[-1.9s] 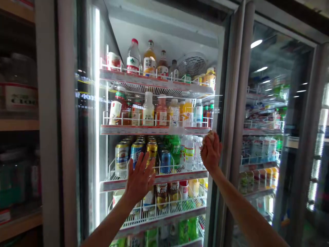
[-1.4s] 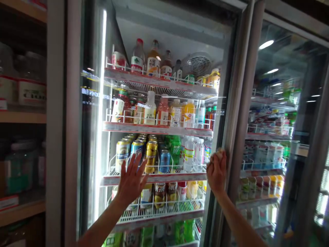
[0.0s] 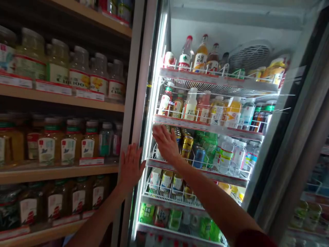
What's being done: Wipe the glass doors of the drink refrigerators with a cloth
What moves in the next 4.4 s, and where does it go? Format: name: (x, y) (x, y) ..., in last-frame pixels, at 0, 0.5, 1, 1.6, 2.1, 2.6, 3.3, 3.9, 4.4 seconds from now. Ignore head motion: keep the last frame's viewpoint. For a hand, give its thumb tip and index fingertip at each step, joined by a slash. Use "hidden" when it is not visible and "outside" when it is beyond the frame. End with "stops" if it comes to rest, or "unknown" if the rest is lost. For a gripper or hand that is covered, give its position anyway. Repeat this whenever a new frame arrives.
small white cloth: (156, 129) (169, 162) (208, 160) (211, 141) (256, 145) (247, 131) (233, 111) (235, 134) (211, 125)
left hand: (144, 160)/(141, 147) (156, 165)/(155, 153) (181, 167)/(182, 154) (213, 163)/(218, 150) (253, 160)/(268, 151) unknown
right hand: (158, 148)/(152, 139) (173, 168)/(166, 161) (208, 168)/(204, 161) (215, 154)/(216, 142) (261, 160)/(264, 147) (284, 160)/(306, 150) (286, 155)/(300, 143) (265, 147)/(274, 136) (259, 148)/(271, 137)

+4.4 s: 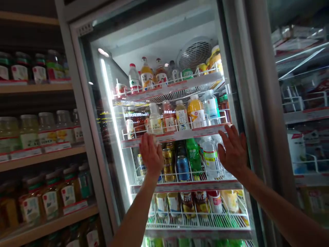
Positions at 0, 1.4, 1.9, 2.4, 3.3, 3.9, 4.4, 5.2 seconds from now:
small white cloth: (152, 141) (160, 174) (166, 166) (142, 129) (171, 87) (183, 114) (124, 118) (120, 120)
left hand: (171, 149)/(166, 137) (155, 179)/(150, 169) (162, 174)/(161, 163) (159, 141)/(153, 130) (192, 99)/(190, 85) (178, 124)/(181, 113) (142, 126)/(135, 115) (141, 125)/(133, 114)
right hand: (218, 145)/(219, 131) (207, 154)/(203, 143) (209, 156)/(206, 144) (216, 154)/(216, 139) (244, 138)/(251, 119) (217, 136)/(216, 118) (192, 136)/(188, 120) (196, 132)/(191, 118)

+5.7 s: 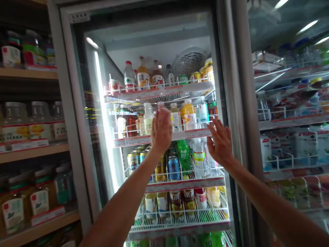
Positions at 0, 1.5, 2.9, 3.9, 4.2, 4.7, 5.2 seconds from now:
small white cloth: (163, 112) (162, 157) (138, 143) (122, 105) (102, 100) (127, 91) (145, 91)
left hand: (171, 130)/(172, 118) (166, 180)/(172, 170) (142, 150)/(139, 138) (134, 110)/(126, 99) (120, 104)/(111, 94) (144, 100)/(139, 88) (152, 100)/(148, 87)
right hand: (208, 138)/(207, 124) (203, 166)/(197, 154) (181, 155)/(175, 143) (192, 116)/(191, 104) (198, 115)/(196, 103) (187, 105)/(185, 92) (204, 104)/(203, 90)

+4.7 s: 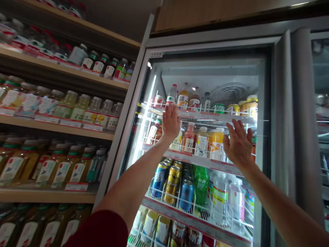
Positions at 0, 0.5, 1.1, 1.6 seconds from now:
small white cloth: (173, 110) (187, 113) (260, 130) (223, 127)
left hand: (184, 120)/(182, 109) (191, 122)/(190, 110) (255, 139)/(266, 130) (227, 144)/(234, 132)
right hand: (225, 136)/(226, 124) (245, 141)/(247, 127) (294, 148)/(298, 131) (270, 147)/(273, 129)

